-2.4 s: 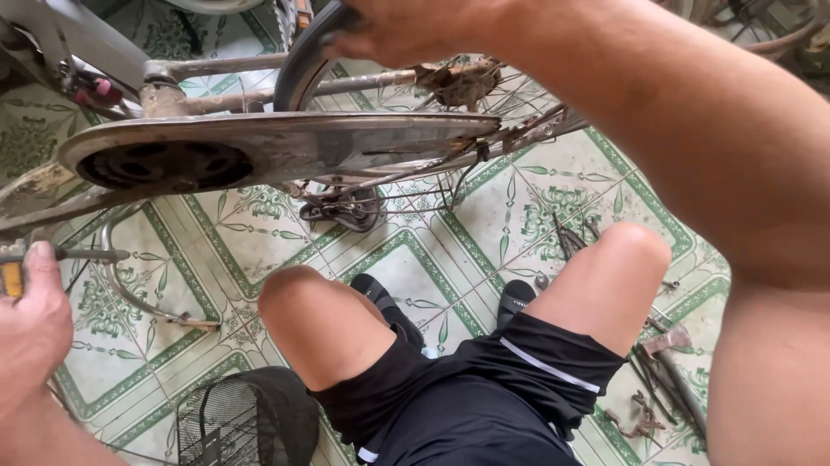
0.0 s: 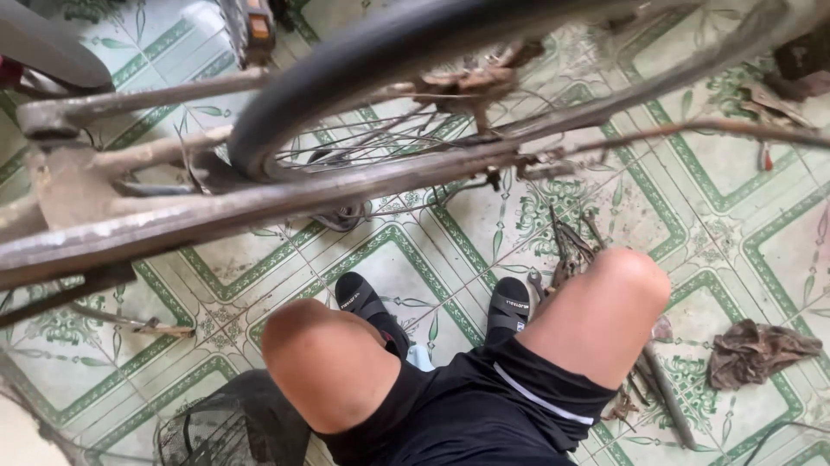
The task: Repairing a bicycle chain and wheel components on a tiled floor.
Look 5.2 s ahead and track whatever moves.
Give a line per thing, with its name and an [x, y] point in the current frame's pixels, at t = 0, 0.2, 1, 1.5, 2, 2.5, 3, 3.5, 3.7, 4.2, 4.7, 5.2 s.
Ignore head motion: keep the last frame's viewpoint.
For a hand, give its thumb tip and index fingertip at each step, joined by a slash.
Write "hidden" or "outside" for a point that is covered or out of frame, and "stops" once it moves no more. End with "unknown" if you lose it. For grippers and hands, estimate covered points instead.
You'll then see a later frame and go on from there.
old silver bicycle: [143, 175] [143, 175] [143, 175] outside outside [72, 447] [81, 348] [128, 311] [128, 312] [202, 294] [248, 322] [265, 316]
right hand: [642, 196]/[645, 195] [655, 211]/[659, 210] unknown

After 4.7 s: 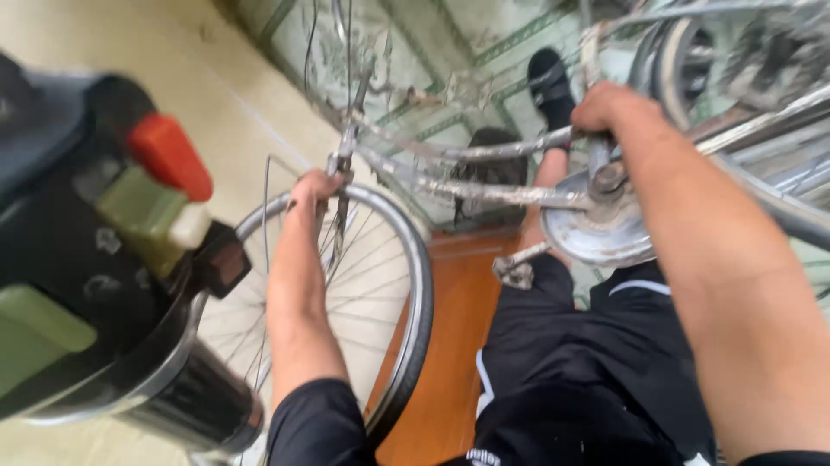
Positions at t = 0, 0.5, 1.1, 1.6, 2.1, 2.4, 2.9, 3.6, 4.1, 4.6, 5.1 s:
old silver bicycle: [571, 181] [562, 178] [562, 187] [570, 215] [578, 272] [595, 301] [609, 360] [608, 365] [628, 336] [624, 284] [592, 247]
left hand: [349, 168]/[331, 190] [359, 192]/[347, 210] [351, 218]/[347, 225] [338, 234]/[334, 241] [336, 247]/[330, 247] [332, 234]/[330, 231] [359, 232]/[341, 216] [341, 285]/[294, 277] [338, 285]/[305, 276] [310, 310]/[314, 296] [319, 295]/[311, 281]
right hand: [579, 115]/[597, 116] [565, 119]/[575, 114] [571, 105]/[572, 114] [570, 125]/[578, 129] [612, 166]/[619, 184] [668, 194]/[683, 201] [739, 285]/[739, 288] [825, 329]/outside [778, 326]/[777, 346] [700, 269]/[696, 281] [680, 223]/[700, 214]

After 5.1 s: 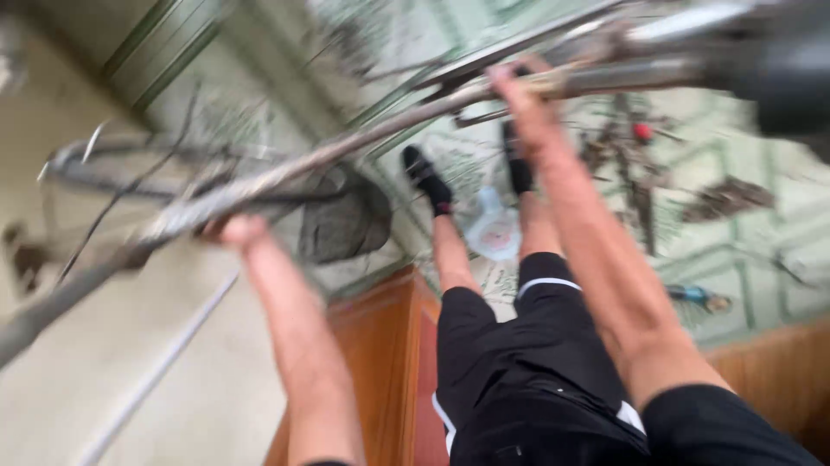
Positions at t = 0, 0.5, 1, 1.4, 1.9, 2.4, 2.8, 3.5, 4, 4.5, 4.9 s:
old silver bicycle: [441, 110] [442, 111] [366, 88] [340, 94] [372, 78] [424, 119] [762, 67] stops
black wire mesh basket: [344, 217] [344, 217] [344, 217] [344, 217] [344, 217] [344, 217] [344, 217] [411, 272] [377, 289] [344, 274] [253, 167]
left hand: [206, 207]/[199, 198] [203, 191]/[201, 179] [167, 171]/[163, 154] [190, 159]/[187, 157] [272, 150]/[280, 167] [274, 353]/[297, 321] [394, 416]/[400, 395] [442, 309]/[452, 304] [416, 353]/[414, 349] outside outside
right hand: [499, 74]/[513, 66] [496, 82]/[506, 92] [454, 73]/[464, 80] [447, 74]/[455, 77] [454, 69]/[470, 45] [514, 123]/[516, 118] [691, 416]/[686, 390] unknown

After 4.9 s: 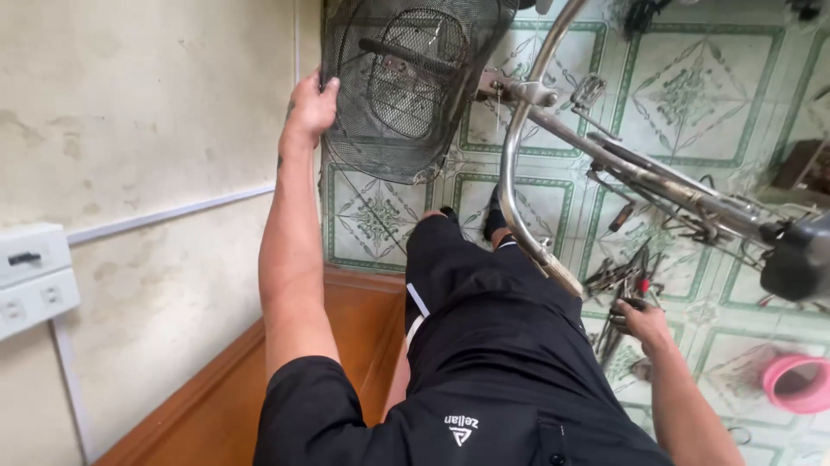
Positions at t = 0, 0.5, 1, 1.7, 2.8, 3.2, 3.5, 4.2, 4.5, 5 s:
black wire mesh basket: [409, 80] [431, 44] [482, 16] [463, 16] [454, 2] outside outside outside stops
left hand: [335, 79]/[334, 63] [357, 32]/[351, 17] outside [402, 3]/outside [407, 18]/outside [405, 18]/outside [403, 15]/outside [426, 27]/outside [337, 62]/[326, 51] [325, 132]/[308, 141]
right hand: [618, 300]/[617, 299] [588, 248]/[590, 243] [590, 242]/[584, 255] [559, 235]/[567, 239] [544, 224]/[551, 229] [542, 222]/[547, 226] [539, 225]/[544, 230] [537, 231]/[543, 236] [534, 257]/[536, 262] [515, 305]/[515, 310]

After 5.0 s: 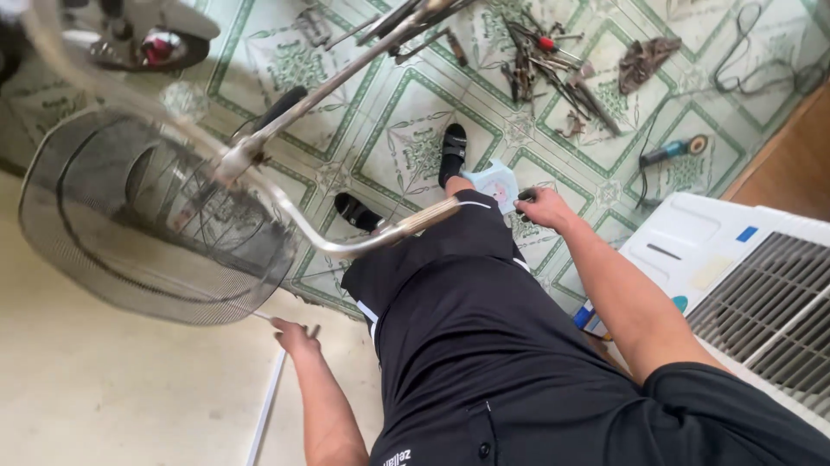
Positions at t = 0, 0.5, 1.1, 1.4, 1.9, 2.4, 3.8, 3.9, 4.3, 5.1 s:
yellow-handled pliers: hidden hidden hidden hidden [536, 97] [536, 97] [536, 97] [536, 97] [536, 97] [519, 102]
rusty metal wrench: hidden hidden hidden hidden hidden hidden [549, 106] [549, 106] [549, 106] [573, 91]
left hand: [273, 319]/[275, 333] [320, 266]/[316, 269] [376, 231]/[365, 236] [440, 165]/[428, 159] [498, 123]/[492, 114] [509, 100]/[504, 87] [500, 116]/[493, 116] [498, 117]/[491, 117] [510, 115]/[511, 126] [500, 126]/[494, 131]
right hand: [516, 204]/[519, 202] [553, 206]/[553, 204] [591, 181]/[588, 184] [592, 131]/[594, 133] [550, 121]/[554, 118] [539, 119]/[544, 109] [542, 127]/[546, 122] [541, 126]/[546, 119] [534, 125]/[535, 122] [514, 126]/[519, 112]

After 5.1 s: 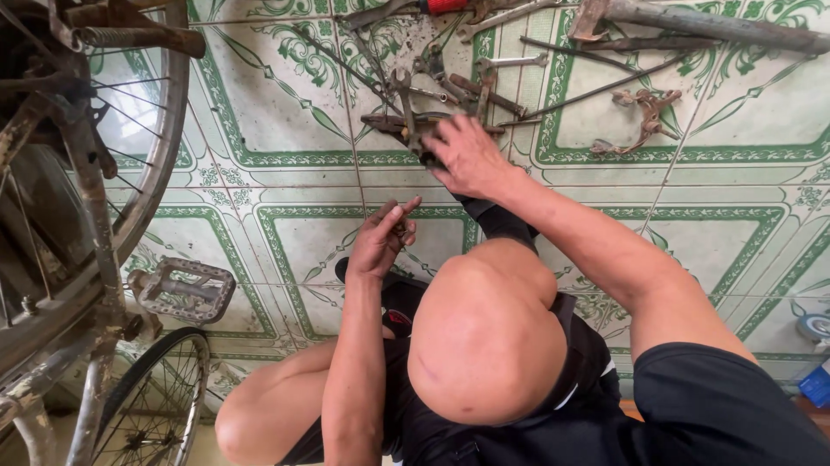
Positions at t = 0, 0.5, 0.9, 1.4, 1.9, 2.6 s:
rusty metal wrench: [485, 97] [445, 135] stops
right hand: [436, 171]/[430, 132] [483, 91]/[494, 72] [447, 87]/[452, 57] [511, 58]/[515, 39] [471, 139]/[466, 109] [469, 111]/[475, 94]

